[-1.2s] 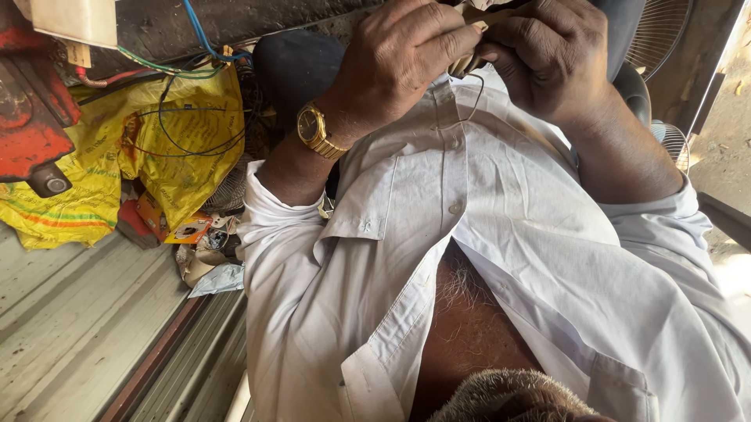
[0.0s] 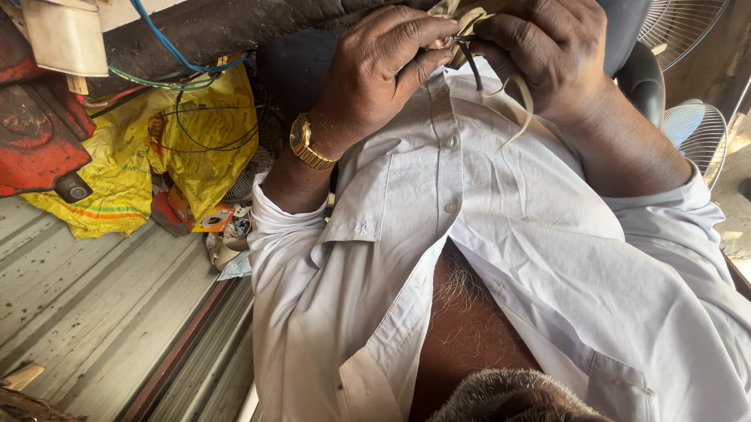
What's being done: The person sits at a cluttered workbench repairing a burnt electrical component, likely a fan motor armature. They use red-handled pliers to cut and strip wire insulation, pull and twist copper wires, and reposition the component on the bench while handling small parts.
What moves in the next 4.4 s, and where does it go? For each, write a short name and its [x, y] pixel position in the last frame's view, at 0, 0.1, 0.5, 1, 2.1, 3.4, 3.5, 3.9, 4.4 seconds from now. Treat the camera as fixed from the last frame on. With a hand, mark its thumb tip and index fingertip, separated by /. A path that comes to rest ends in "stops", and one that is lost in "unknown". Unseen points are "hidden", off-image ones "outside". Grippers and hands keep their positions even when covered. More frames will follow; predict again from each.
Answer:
small part with black and cream wire leads: [474, 70] [476, 71] [462, 72] [455, 73] [453, 101] hidden hidden [468, 157] [484, 80]
left hand: [452, 55]/[453, 25] [454, 55]/[455, 26] [453, 57]/[452, 32] [450, 58]/[446, 39] [469, 88]/[463, 72] [456, 115]/[464, 92] [448, 124]/[453, 103] [447, 147]/[455, 134] [462, 78]/[474, 55]
right hand: [478, 51]/[491, 28] [478, 51]/[492, 26] [473, 53]/[486, 34] [472, 71]/[484, 59] [461, 89]/[450, 120] [460, 126]/[459, 129] [462, 139]/[471, 141] [480, 168]/[478, 168] [496, 97]/[512, 91]

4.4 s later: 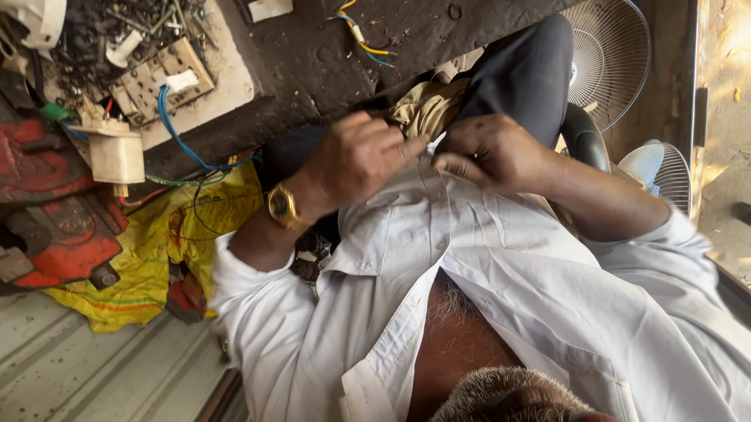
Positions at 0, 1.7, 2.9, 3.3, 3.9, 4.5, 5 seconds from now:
small part with black and cream wire leads: [427, 157] hidden [375, 77] [381, 55] [370, 55] [378, 58] [391, 65]
yellow and blue motor lead wires: [357, 34] [357, 34] [372, 46] [369, 25] [363, 25] [363, 29] [364, 32]
right hand: [439, 169]/[452, 163] [580, 85]/[575, 61] [405, 46]/[418, 31] [411, 58]/[418, 31] [409, 46]/[419, 38] [404, 43]/[418, 22] [413, 31]/[410, 27]

